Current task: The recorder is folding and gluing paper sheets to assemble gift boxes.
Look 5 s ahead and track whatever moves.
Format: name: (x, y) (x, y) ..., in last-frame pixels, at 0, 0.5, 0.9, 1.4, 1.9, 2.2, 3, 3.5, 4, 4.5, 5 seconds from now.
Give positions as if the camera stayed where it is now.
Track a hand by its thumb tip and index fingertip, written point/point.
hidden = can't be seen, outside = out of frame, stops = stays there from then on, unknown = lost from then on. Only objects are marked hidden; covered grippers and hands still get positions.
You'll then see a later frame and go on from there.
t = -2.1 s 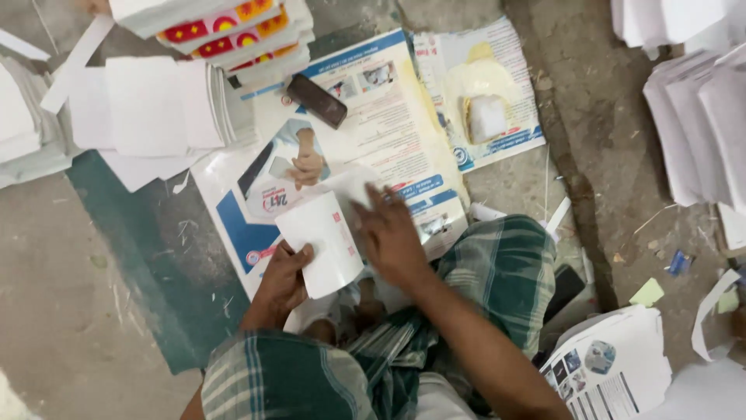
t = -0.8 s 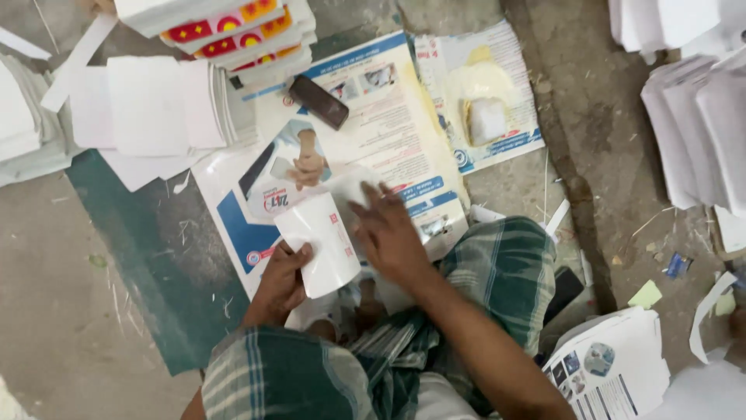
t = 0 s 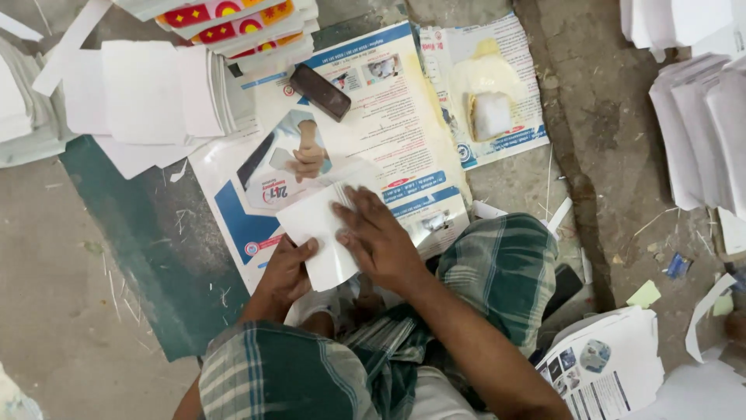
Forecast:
stack of white box blanks with colourful print: (326, 228) (327, 216) (350, 217) (349, 205) (340, 210) (337, 220) (342, 217) (340, 217) (354, 202) (344, 205) (327, 220)
bunch of white box blanks: hidden hidden (257, 208) (133, 130) stops
dark brown rectangular block: (319, 92) (319, 92) (319, 92) (319, 92) (319, 92) (307, 91) (386, 168) (381, 153) (356, 93) stops
left hand: (312, 241)/(316, 217) (291, 239)/(294, 219) (241, 222)/(241, 210) (294, 172)/(259, 138) (382, 246)/(353, 182) (386, 242)/(349, 181) (371, 246)/(320, 171) (369, 253)/(321, 176) (349, 210)/(343, 190) (315, 217)/(295, 194) (329, 231)/(311, 209)
right hand: (356, 227)/(349, 202) (370, 218)/(357, 187) (373, 207)/(367, 179) (374, 215)/(386, 170) (367, 172)/(361, 173) (289, 107)/(304, 68) (379, 171)/(393, 134) (371, 172)/(379, 138) (351, 194)/(365, 137) (376, 218)/(383, 184) (359, 224)/(359, 200)

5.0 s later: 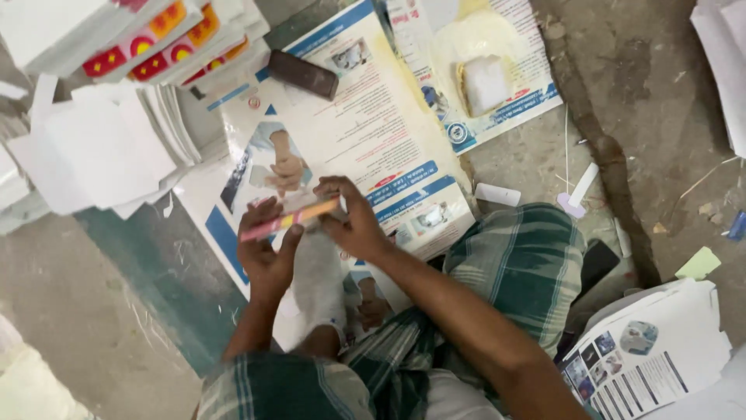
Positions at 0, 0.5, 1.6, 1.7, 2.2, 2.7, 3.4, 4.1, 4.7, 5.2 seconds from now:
stack of white box blanks with colourful print: (291, 218) (298, 206) (291, 160) (285, 166) (292, 167) (318, 170) (332, 167) (325, 169) stops
white and yellow glue sponge: (484, 85) (484, 85) (484, 85) (484, 85) (484, 85) (484, 85) (484, 85) (452, 58) (456, 119) (443, 99)
left hand: (297, 228)/(272, 208) (275, 217)/(271, 207) (302, 220)/(300, 180) (299, 217)/(303, 176) (289, 210)/(319, 184) (295, 214)/(332, 189) (309, 207)/(343, 182) (340, 214)/(338, 180) (339, 217)/(335, 183) (342, 212)/(321, 170)
right hand: (329, 215)/(320, 192) (326, 212)/(324, 184) (335, 175)/(348, 169) (333, 179)/(350, 167) (362, 160)/(375, 164) (385, 174)/(391, 182) (346, 213)/(356, 218) (453, 75)/(469, 45) (455, 133)/(466, 103) (446, 70)/(497, 7)

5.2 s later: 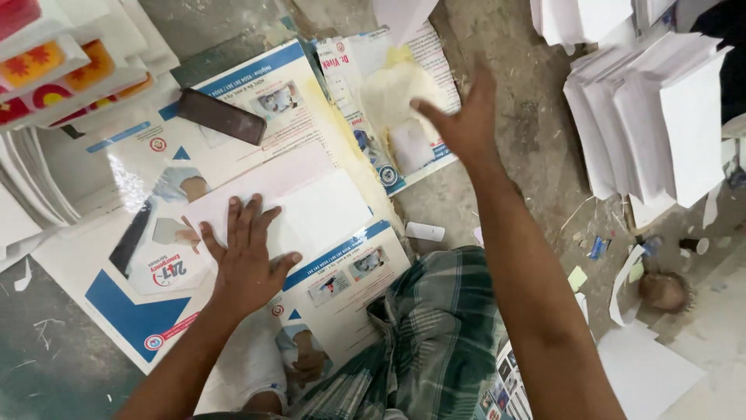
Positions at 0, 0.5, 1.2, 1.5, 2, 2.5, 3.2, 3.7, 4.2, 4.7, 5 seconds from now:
stack of white box blanks with colourful print: (282, 212) (284, 208) (291, 205) (283, 200) (280, 200) (282, 202) (286, 201) (287, 201) (287, 204) (287, 194) (285, 201)
white and yellow glue sponge: (409, 145) (409, 145) (437, 130) (350, 221) (330, 220) (331, 226) (313, 221) (369, 189) (380, 209) (394, 203) (348, 222)
left hand: (300, 253)/(273, 208) (303, 255)/(278, 202) (304, 251)/(287, 207) (309, 251)/(289, 197) (310, 256)/(287, 197) (310, 263)/(282, 192) (314, 265)/(273, 191) (316, 266)/(274, 190) (315, 263)/(272, 185) stops

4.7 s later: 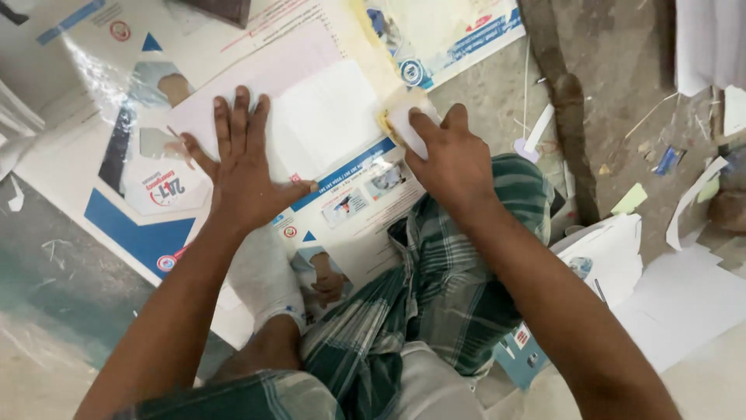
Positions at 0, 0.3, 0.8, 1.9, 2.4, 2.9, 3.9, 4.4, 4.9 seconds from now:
stack of white box blanks with colourful print: (280, 114) (278, 123) (292, 118) (294, 136) (290, 129) (305, 134) (338, 137) (322, 171) (301, 218)
white and yellow glue sponge: (408, 123) (354, 147) (463, 47) (478, 36) stops
left hand: (313, 194)/(259, 101) (315, 196)/(256, 105) (314, 197)/(245, 103) (267, 146)/(217, 101) (256, 140)/(219, 80) (279, 134)/(239, 96) (331, 175)/(333, 147) (290, 183)/(257, 136) (274, 232)/(270, 211)
right hand: (405, 155)/(410, 112) (362, 174)/(367, 134) (459, 41)/(486, 22) (385, 143)/(364, 99) (405, 172)/(373, 129) (404, 190)/(423, 150) (340, 190)/(353, 170) (355, 194)/(357, 188) (357, 200)/(365, 190)

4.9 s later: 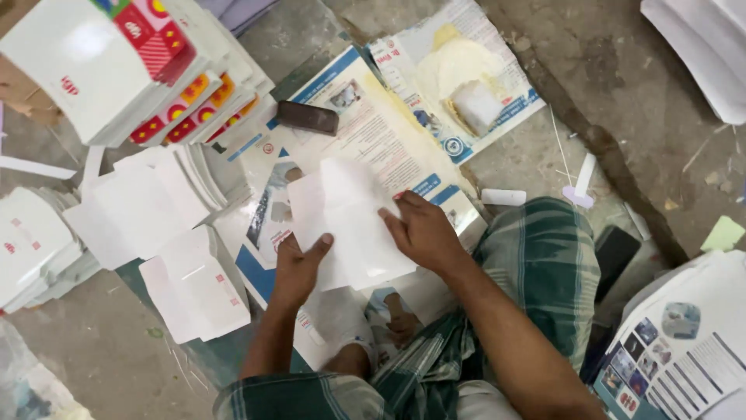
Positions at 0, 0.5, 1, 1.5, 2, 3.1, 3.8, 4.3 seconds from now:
stack of white box blanks with colourful print: (347, 228) (365, 216) (352, 221) (340, 205) (349, 199) (345, 213) (337, 207) (339, 208)
left hand: (329, 236)/(329, 225) (331, 231)/(329, 208) (319, 199)/(332, 177) (322, 213)/(326, 199) (318, 210)/(318, 199) (326, 210)/(321, 197) (321, 210)/(314, 197) (324, 213)/(320, 200)
right hand: (384, 211)/(395, 210) (398, 205)/(405, 208) (387, 252)/(403, 270) (411, 195)/(401, 193) (399, 196)/(394, 182) (411, 208)/(406, 202) (401, 211)/(396, 206) (392, 200)/(388, 189)

